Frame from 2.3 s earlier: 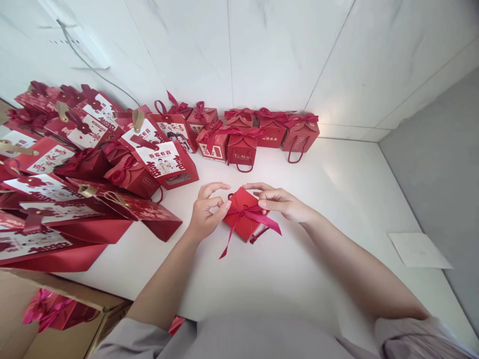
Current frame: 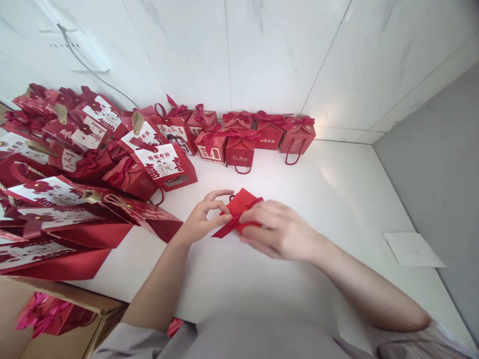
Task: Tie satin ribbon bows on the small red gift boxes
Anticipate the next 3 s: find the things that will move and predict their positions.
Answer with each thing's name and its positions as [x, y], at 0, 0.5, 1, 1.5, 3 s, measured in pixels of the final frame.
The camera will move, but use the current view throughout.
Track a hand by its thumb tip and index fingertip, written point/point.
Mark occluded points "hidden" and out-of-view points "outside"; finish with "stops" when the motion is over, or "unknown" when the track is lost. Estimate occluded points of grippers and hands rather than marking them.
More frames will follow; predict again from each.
crimson satin ribbon: [235, 219] [249, 211] [241, 212] stops
left hand: [231, 216]/[229, 220] [232, 210]/[229, 222] [231, 208]/[217, 213] [234, 213]/[233, 212] [237, 214]/[234, 214]
right hand: [246, 237]/[245, 237] [242, 238]/[233, 236] [265, 254]/[256, 262] [260, 219]/[277, 233] [237, 205]/[247, 207]

